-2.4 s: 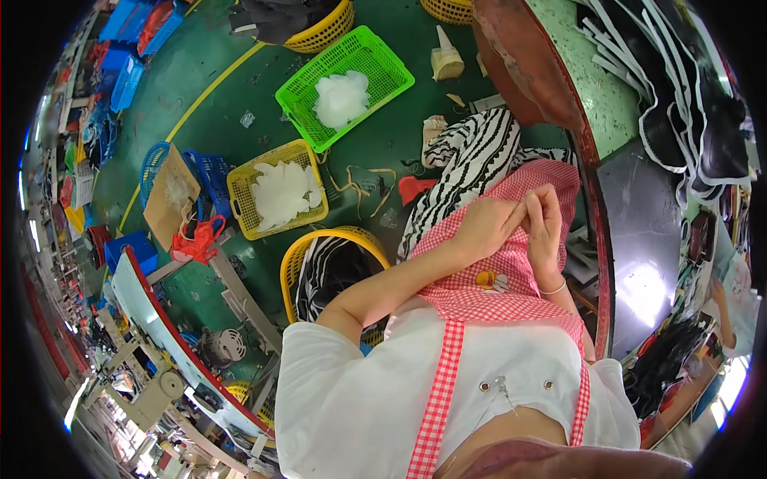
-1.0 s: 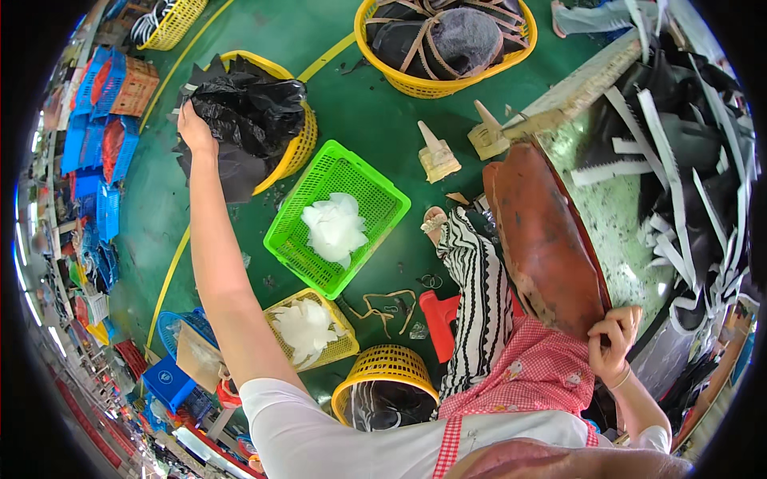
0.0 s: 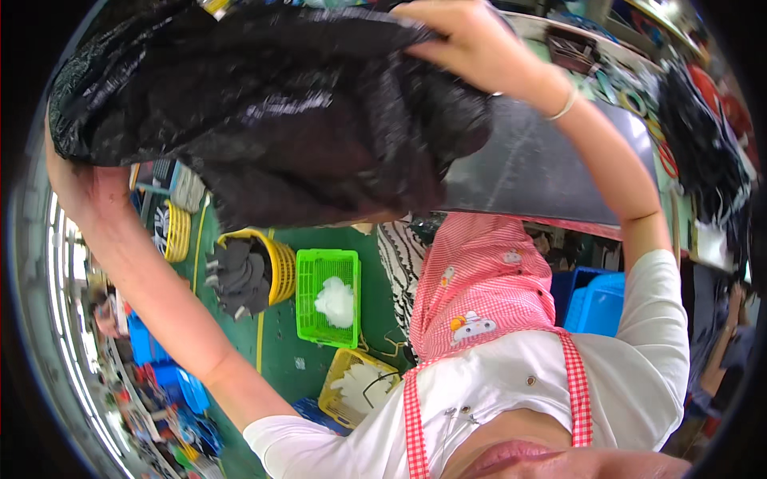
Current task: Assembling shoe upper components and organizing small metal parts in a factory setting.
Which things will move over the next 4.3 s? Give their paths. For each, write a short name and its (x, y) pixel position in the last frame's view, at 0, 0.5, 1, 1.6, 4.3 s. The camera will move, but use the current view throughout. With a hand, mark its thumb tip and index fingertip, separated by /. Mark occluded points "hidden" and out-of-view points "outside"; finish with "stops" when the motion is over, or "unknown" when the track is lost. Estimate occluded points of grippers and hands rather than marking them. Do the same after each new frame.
black plastic bag: (276, 114) (534, 121) (575, 150) (569, 169) (532, 168)
small clear plastic bag: hidden (604, 174) (635, 141) (660, 186) (355, 177)
left hand: (60, 123)/(78, 80) (417, 86)/(409, 59) (573, 141)/(583, 122) (602, 124)/(612, 121) (339, 208)/(344, 208)
right hand: (422, 51)/(395, 18) (602, 180)/(601, 191) (665, 144)/(660, 135) (704, 149)/(695, 160) (372, 168)/(362, 154)

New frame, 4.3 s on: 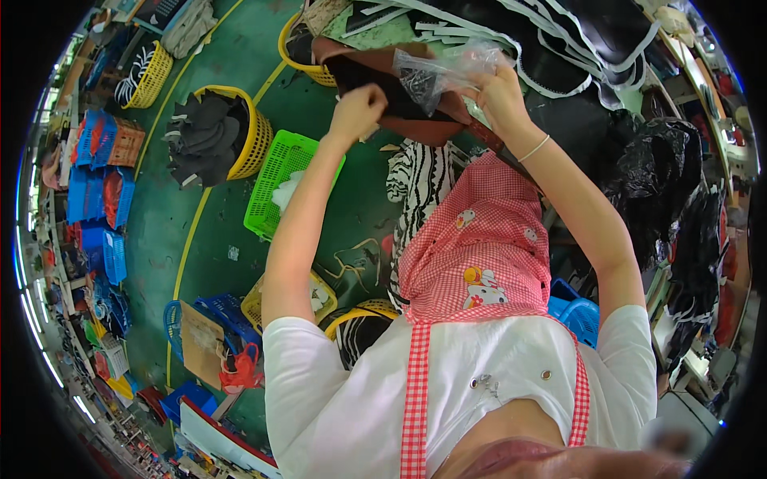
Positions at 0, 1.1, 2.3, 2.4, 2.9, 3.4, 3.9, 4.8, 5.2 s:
black plastic bag: (653, 186) (653, 186) (659, 190) (667, 186) (645, 203) (651, 193) (667, 200) stops
small clear plastic bag: (437, 72) (381, 102) hidden hidden hidden hidden hidden hidden hidden
brown leather pouch: (389, 90) (364, 80) hidden hidden hidden hidden (661, 156) stops
left hand: (382, 96)/(385, 98) (378, 139)/(384, 136) (638, 127)/(625, 117) (645, 110)/(631, 102) (614, 140)/(611, 125) (607, 130)/(608, 116) (611, 144)/(613, 136) (611, 164)/(614, 146) (597, 148)/(600, 130)
right hand: (465, 75)/(458, 55) (379, 129)/(379, 110) (633, 185)/(634, 174) (637, 186)/(639, 173) (609, 205)/(612, 198) (615, 183)/(615, 178) (617, 165)/(628, 155) (607, 183)/(606, 177) (641, 178)/(638, 176)

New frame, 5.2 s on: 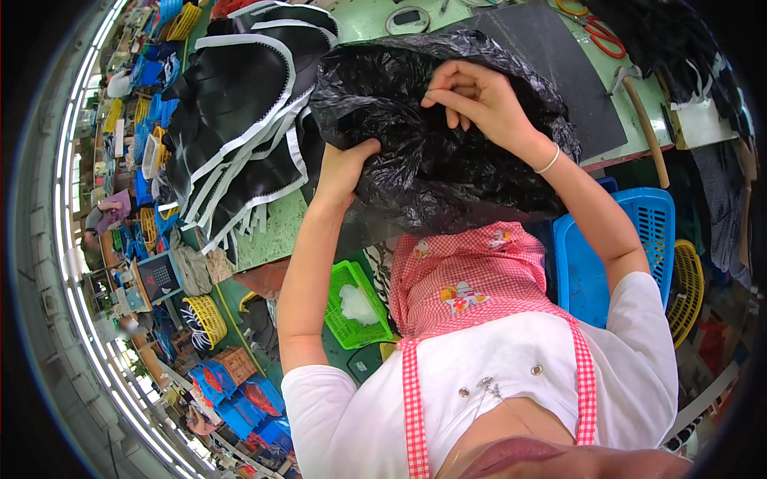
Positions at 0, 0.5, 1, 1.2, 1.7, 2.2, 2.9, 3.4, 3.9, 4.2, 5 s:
black plastic bag: (437, 134) (445, 140) (456, 146) (452, 142) (458, 149) (468, 152) (469, 134) (432, 98) (431, 79) (427, 26) (410, 39)
left hand: (380, 143)/(373, 115) (389, 160)/(389, 131) (420, 155)/(415, 133) (413, 144)/(405, 123) (420, 165)/(411, 139) (438, 186)/(437, 159) (421, 108)/(411, 96) (374, 50)/(389, 43) (376, 35)/(390, 35) outside outside
right hand: (435, 100)/(435, 98) (429, 157)/(422, 138) (436, 160)/(428, 141) (439, 158)/(432, 136) (449, 174)/(441, 150) (459, 174)/(447, 154) (461, 118)/(465, 76) (434, 59)/(438, 49) (426, 68)/(426, 37) (447, 27)/outside (439, 65)/(420, 47)

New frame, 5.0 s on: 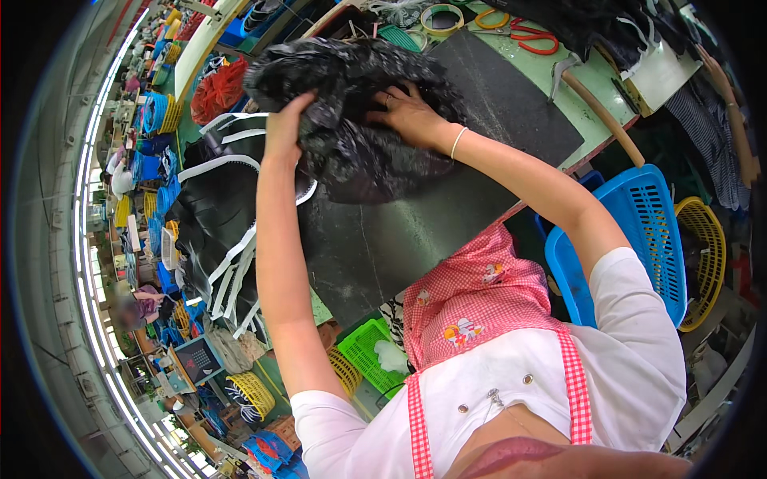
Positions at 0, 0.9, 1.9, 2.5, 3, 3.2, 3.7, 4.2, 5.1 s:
black plastic bag: (357, 117) (341, 146) (296, 99) (267, 93) (275, 117) (304, 91) (291, 120) (300, 147) (392, 326)
pile of small metal parts: hidden hidden (416, 153) (430, 131) stops
left hand: (316, 93)/(313, 84) (294, 148)/(275, 130) (227, 85)/(205, 78) (197, 113)/(177, 98) (257, 127)/(265, 113) (282, 112)/(280, 101) (271, 103)/(270, 98) (292, 122)/(290, 109) (394, 344)/(362, 317)
right hand: (392, 130)/(370, 119) (395, 148)/(388, 128) (435, 139)/(418, 128) (393, 102)/(394, 83) (290, 179)/(277, 139) (335, 121)/(320, 107) (324, 160)/(322, 112) (337, 138)/(325, 115) (395, 325)/(379, 319)

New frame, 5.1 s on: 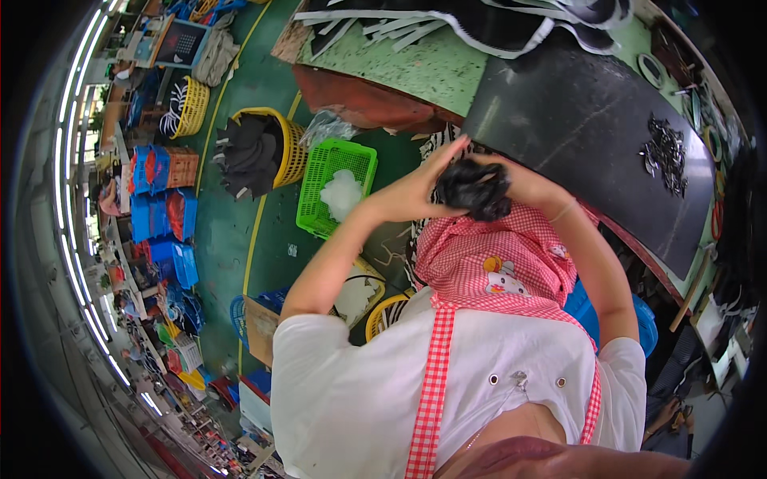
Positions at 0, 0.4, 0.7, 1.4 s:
black plastic bag: (473, 188) (369, 131) (375, 87) hidden
small clear plastic bag: (327, 128) (325, 111) (363, 58) (338, 111)
brown leather pouch: (366, 104) (366, 104) (343, 106) (336, 101)
left hand: (459, 205)/(466, 149) (348, 106)/(359, 117) (360, 117)/(363, 128) (350, 128)/(352, 144)
right hand: (474, 191)/(457, 167) (369, 128)/(363, 132) (385, 74)/(381, 72) (371, 164)/(350, 149)

